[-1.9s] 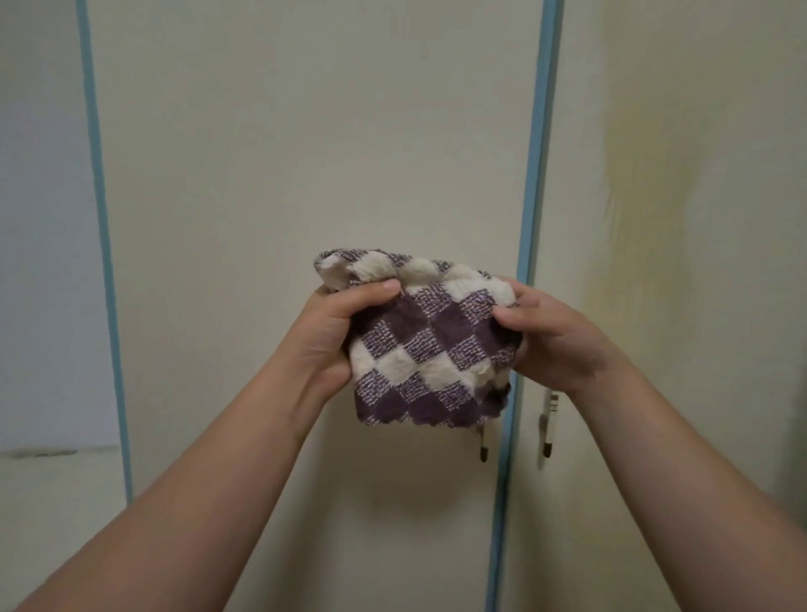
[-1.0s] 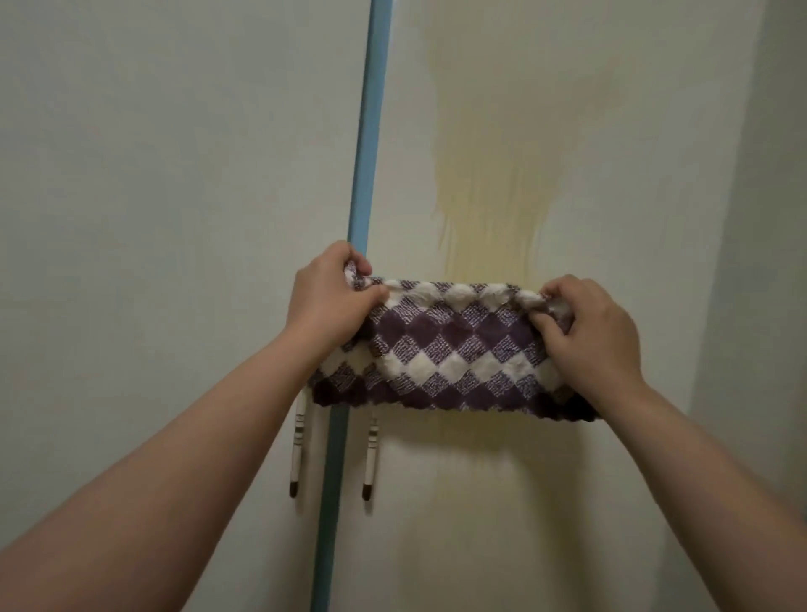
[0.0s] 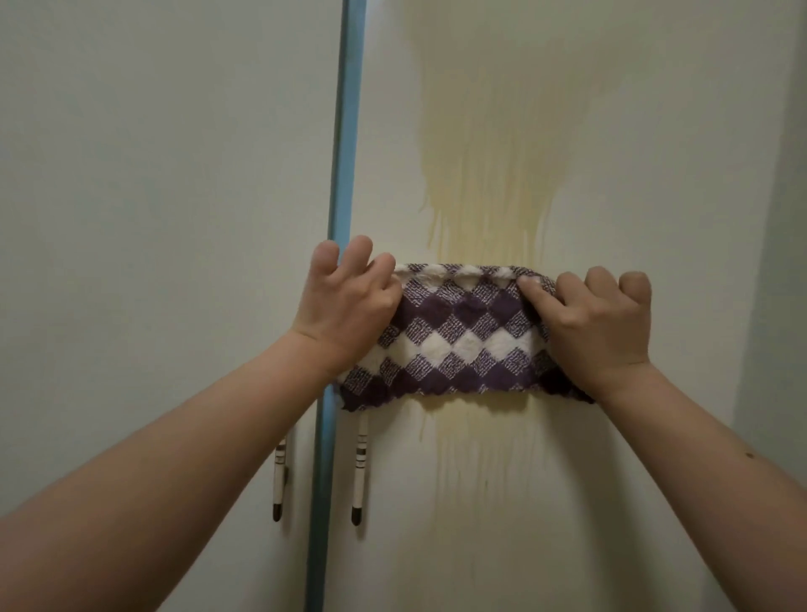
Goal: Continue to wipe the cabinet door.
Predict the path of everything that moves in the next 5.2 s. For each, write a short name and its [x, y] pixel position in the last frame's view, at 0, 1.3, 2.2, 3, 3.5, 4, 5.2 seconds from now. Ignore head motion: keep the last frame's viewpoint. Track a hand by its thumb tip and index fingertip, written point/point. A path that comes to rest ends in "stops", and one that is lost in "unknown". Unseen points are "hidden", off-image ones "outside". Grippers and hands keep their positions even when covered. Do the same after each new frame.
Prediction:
purple and white checkered rag: [464, 333] [489, 101] outside outside outside [653, 9] [619, 107]
left hand: [353, 266]/[365, 296] [481, 76]/[457, 13] outside outside outside [661, 19]/outside [625, 124]/[600, 25]
right hand: [569, 277]/[534, 274] [481, 102]/[502, 42] outside outside outside [658, 17]/outside [625, 120]/[668, 45]

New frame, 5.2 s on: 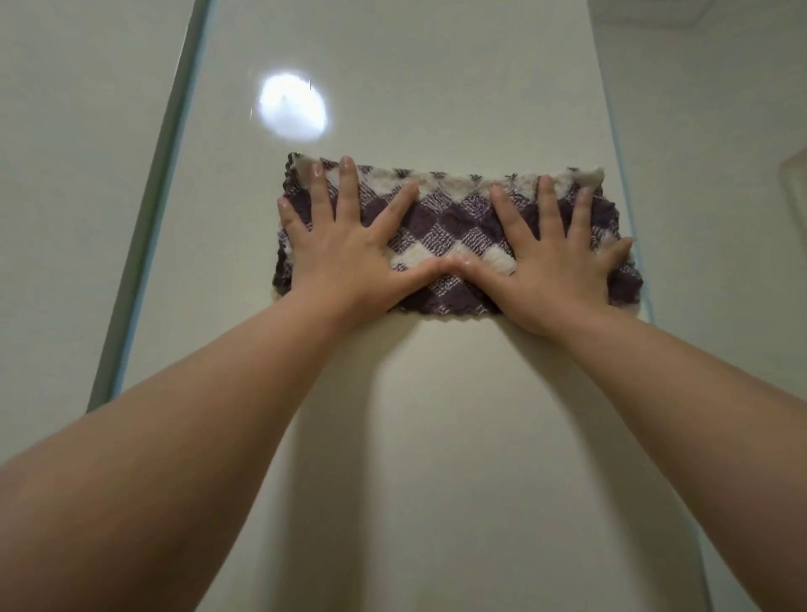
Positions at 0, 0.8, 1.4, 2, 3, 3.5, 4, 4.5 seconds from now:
purple and white checkered rag: [454, 242] [385, 573] [321, 448] [326, 309] [493, 332] [480, 580] outside outside
left hand: [455, 259]/[415, 170] [382, 602]/[342, 471] [306, 479]/[266, 364] [311, 328]/[277, 238] [499, 349]/[463, 256] [478, 608]/[442, 472] outside outside
right hand: [455, 255]/[494, 185] [390, 593]/[457, 484] [331, 450]/[385, 362] [344, 302]/[378, 232] [521, 329]/[564, 263] [516, 593]/[570, 502] outside/[468, 611] outside

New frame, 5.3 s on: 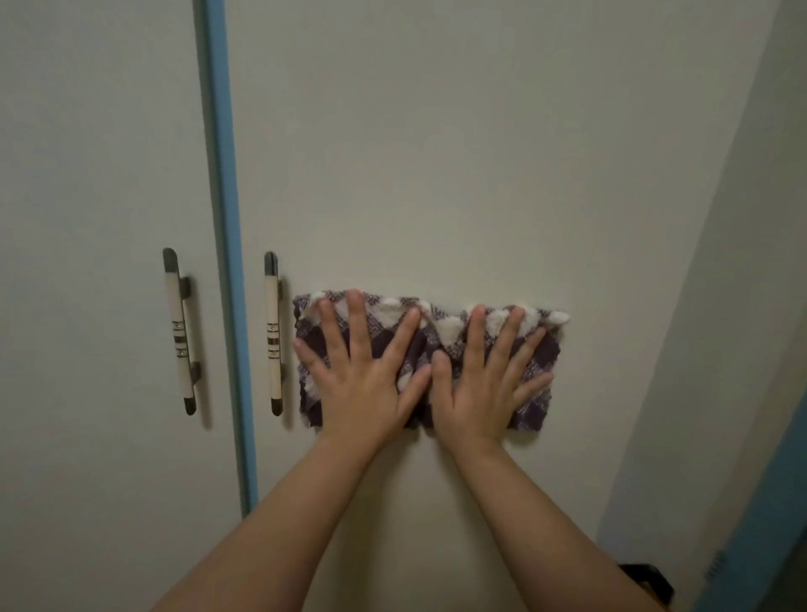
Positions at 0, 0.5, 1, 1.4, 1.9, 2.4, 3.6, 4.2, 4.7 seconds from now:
purple and white checkered rag: [426, 363] [524, 327] [528, 453] [447, 436] [298, 435] [280, 470] [560, 529] [338, 535] [346, 567]
left hand: [427, 356]/[403, 300] [524, 329]/[520, 272] [518, 463]/[517, 407] [404, 463]/[406, 396] [254, 485]/[255, 415] [223, 495]/[216, 438] [287, 553]/[242, 515] [276, 562]/[248, 516] outside/[299, 546]
right hand: [441, 344]/[486, 300] [537, 315]/[574, 267] [544, 445]/[584, 405] [414, 429]/[484, 374] [258, 429]/[327, 359] [254, 465]/[276, 406] [545, 523]/[613, 507] [290, 556]/[307, 496] [296, 593]/[293, 543]

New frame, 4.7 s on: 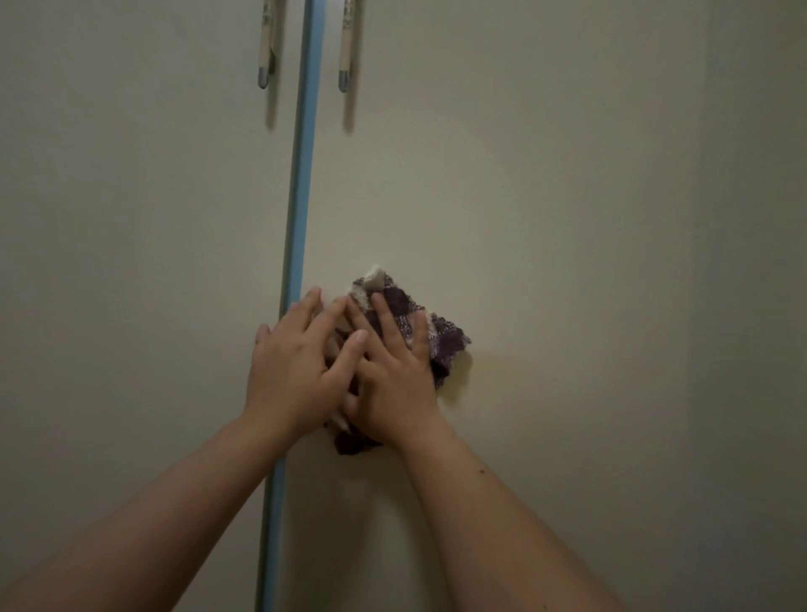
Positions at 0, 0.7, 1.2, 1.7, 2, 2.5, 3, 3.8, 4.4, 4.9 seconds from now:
purple and white checkered rag: [391, 355] [630, 483] [460, 443] [336, 442] [347, 507] [537, 514] [629, 607] [325, 520] outside outside
left hand: [359, 333]/[342, 290] [364, 365]/[359, 316] [345, 387]/[337, 329] [334, 461]/[320, 408] [351, 500]/[321, 437] [377, 490]/[348, 428] [369, 490]/[350, 432] [321, 570]/[312, 495] outside/[296, 558] outside/[326, 551]
right hand: [330, 377]/[332, 314] [581, 452]/[647, 410] [399, 452]/[433, 383] [279, 475]/[280, 402] [300, 547]/[294, 469] [482, 537]/[485, 465] [576, 592]/[604, 528] [268, 552]/[276, 479] outside/[263, 601] outside/[462, 595]

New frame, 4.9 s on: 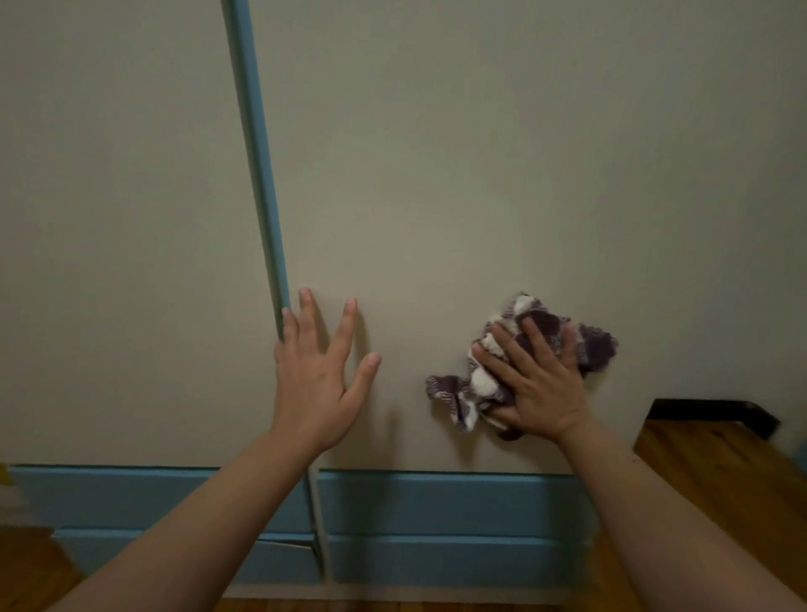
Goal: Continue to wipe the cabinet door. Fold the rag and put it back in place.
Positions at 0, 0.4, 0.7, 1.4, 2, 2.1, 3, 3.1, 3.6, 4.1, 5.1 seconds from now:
purple and white checkered rag: [522, 363] [608, 399] [595, 466] [452, 438] [347, 373] [352, 321] outside outside outside outside hidden
left hand: [378, 354]/[336, 297] [386, 354]/[344, 304] [389, 362]/[341, 299] [374, 362]/[338, 301] [317, 325]/[278, 257] [327, 303]/[294, 230] outside outside unknown
right hand: [475, 393]/[473, 335] [560, 411]/[590, 347] [565, 486]/[606, 428] [428, 464]/[413, 413] [334, 396]/[318, 384] [329, 351]/[310, 334] outside outside outside outside unknown

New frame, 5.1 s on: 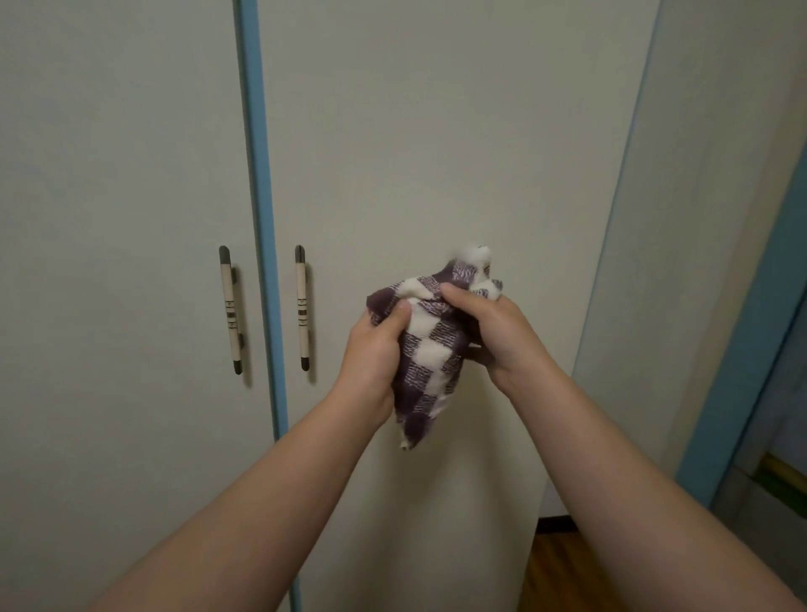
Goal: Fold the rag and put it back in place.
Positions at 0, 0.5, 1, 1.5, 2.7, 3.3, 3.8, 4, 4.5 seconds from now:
purple and white checkered rag: [432, 338] [419, 379] [402, 394] [360, 353] outside outside outside outside outside
left hand: [409, 305]/[421, 295] [377, 332]/[389, 348] [360, 344]/[354, 327] [305, 337]/[287, 285] outside outside outside outside outside
right hand: [434, 293]/[435, 291] [440, 332]/[436, 326] [450, 343]/[463, 361] [389, 362]/[396, 289] outside outside outside outside outside/[0, 419]

